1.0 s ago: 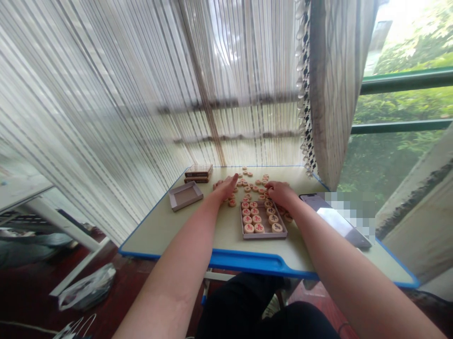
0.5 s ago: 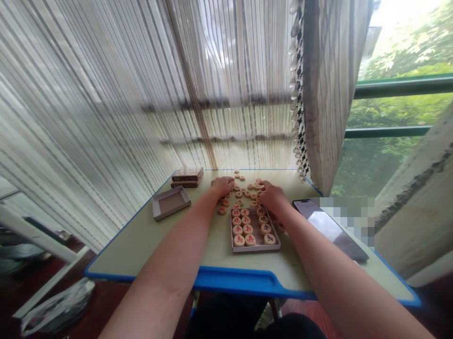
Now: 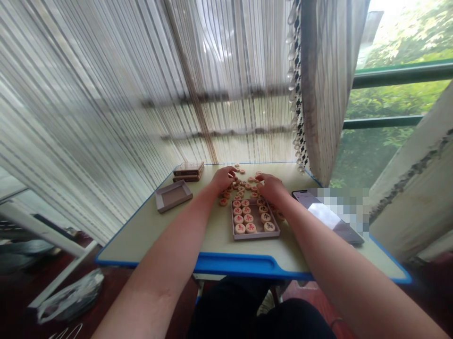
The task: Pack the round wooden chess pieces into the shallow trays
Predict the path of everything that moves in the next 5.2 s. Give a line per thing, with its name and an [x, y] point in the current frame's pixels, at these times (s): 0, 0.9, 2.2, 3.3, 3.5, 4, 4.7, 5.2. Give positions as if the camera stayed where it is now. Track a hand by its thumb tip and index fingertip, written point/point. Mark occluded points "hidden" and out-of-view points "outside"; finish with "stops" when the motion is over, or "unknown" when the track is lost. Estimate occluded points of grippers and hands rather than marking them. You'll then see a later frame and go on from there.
round wooden chess piece: [232, 176] [250, 178] [256, 200] [254, 204] stops
round wooden chess piece: hidden hidden hidden hidden hidden hidden [227, 182] [253, 181]
left hand: [235, 180]/[237, 173] [251, 179]/[248, 179] [225, 170]/[224, 174] [227, 175]/[227, 176] [225, 174]/[226, 175] [222, 180]/[222, 181] [230, 183]/[227, 180] [248, 180]/[247, 180]
right hand: [259, 185]/[256, 179] [250, 181]/[253, 180] [252, 206]/[256, 205] [254, 208]/[253, 204] [255, 207]/[253, 206] [254, 207]/[252, 204] [254, 193]/[255, 192] [250, 185]/[249, 177]

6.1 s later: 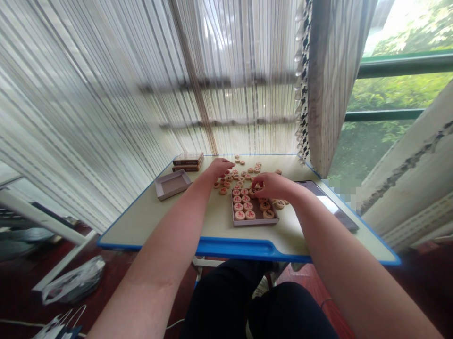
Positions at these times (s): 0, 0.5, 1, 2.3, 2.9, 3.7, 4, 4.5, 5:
round wooden chess piece: hidden hidden hidden [229, 171] [250, 166] [259, 194] stops
left hand: [236, 165]/[233, 168] [238, 169]/[236, 170] [236, 167]/[235, 169] [231, 170]/[228, 168] [248, 168]/[246, 167] [239, 162]/[237, 162] stops
right hand: [254, 195]/[253, 189] [253, 194]/[252, 189] [247, 190]/[242, 191] [264, 172]/[262, 166] [253, 172]/[251, 161] [259, 203]/[256, 198] stops

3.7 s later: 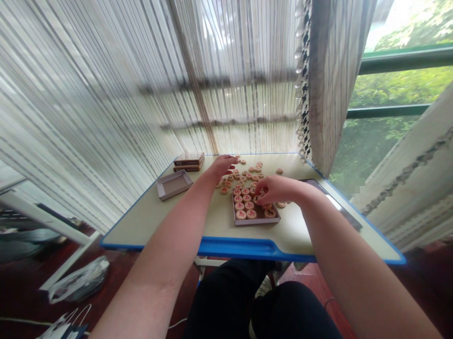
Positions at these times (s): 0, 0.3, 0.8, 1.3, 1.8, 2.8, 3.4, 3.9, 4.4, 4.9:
round wooden chess piece: hidden hidden hidden hidden [229, 175] [245, 169] [262, 187] [257, 195] stops
left hand: [240, 161]/[238, 161] [241, 161]/[239, 162] [240, 160]/[239, 161] [240, 160]/[238, 162] [229, 176]/[231, 176] [245, 170]/[243, 169] [234, 160]/[234, 160] [233, 167]/[232, 168] [234, 168]/[233, 169] [239, 175]/[237, 173]
right hand: [261, 203]/[258, 197] [259, 205]/[257, 200] [258, 205]/[258, 203] [258, 202]/[257, 200] [256, 201]/[256, 199] [255, 176]/[253, 166] [259, 193]/[259, 187] [258, 202]/[258, 193] [258, 200]/[256, 195] [259, 195]/[256, 193]

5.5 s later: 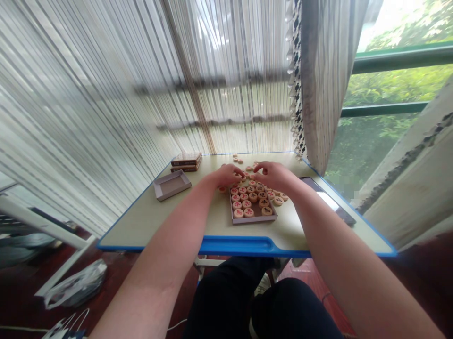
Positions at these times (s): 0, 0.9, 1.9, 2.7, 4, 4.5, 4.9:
round wooden chess piece: hidden [243, 177] [249, 166] [257, 202] [253, 197] stops
left hand: [239, 180]/[244, 176] [245, 180]/[244, 177] [249, 169]/[249, 167] [220, 171]/[218, 165] [225, 176]/[224, 171] [229, 179]/[235, 177] [230, 179]/[232, 175]
right hand: [255, 176]/[255, 172] [253, 176]/[255, 173] [250, 170]/[249, 165] [265, 220]/[258, 208] [256, 195]/[255, 195] [264, 177]/[260, 176] [263, 176]/[262, 176]

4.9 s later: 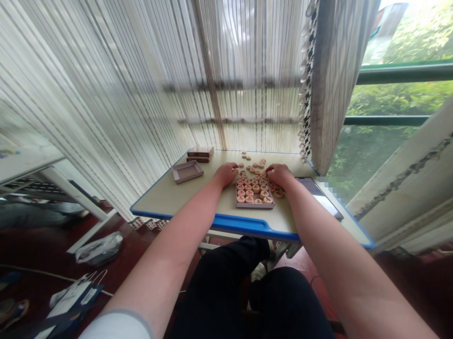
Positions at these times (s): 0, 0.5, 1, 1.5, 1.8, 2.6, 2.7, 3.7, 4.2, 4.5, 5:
round wooden chess piece: hidden hidden hidden hidden [266, 175] [258, 189] [258, 191] [257, 196] stops
left hand: [237, 171]/[239, 168] [229, 166]/[231, 168] [228, 167]/[230, 170] [224, 165]/[226, 169] [227, 169]/[229, 169] [227, 169]/[229, 170] [227, 169]/[229, 170] [228, 171]/[230, 172] [235, 174]/[239, 172] [231, 174]/[236, 172] [223, 173]/[228, 168]
right hand: [268, 172]/[266, 172] [266, 171]/[265, 168] [266, 171]/[263, 168] [266, 173]/[264, 167] [265, 175]/[266, 172] [259, 197]/[256, 193] [259, 197]/[255, 193] [266, 171]/[263, 166] [261, 172]/[259, 170] [254, 171]/[255, 175] [250, 167]/[251, 178]

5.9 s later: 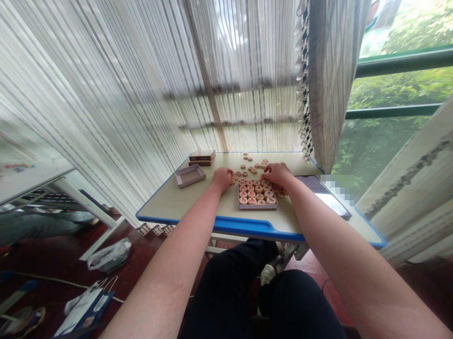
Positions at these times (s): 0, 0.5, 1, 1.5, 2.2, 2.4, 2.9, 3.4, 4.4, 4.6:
round wooden chess piece: hidden hidden hidden hidden hidden hidden [225, 173] [247, 176] [270, 195] [269, 195]
left hand: [229, 173]/[233, 173] [230, 174]/[233, 173] [231, 174]/[232, 171] [233, 177]/[236, 175] [232, 176]/[235, 175] [225, 174]/[223, 174] [226, 175]/[226, 174] [248, 179]/[247, 170] [231, 171]/[232, 168] [232, 170]/[233, 168]
right hand: [263, 176]/[266, 173] [263, 170]/[264, 166] [269, 185]/[267, 179] [262, 194]/[261, 192] [261, 194]/[261, 191] [264, 189]/[263, 188] [263, 194]/[261, 193] [264, 188]/[261, 182] [261, 201]/[265, 196] [261, 203]/[266, 199]

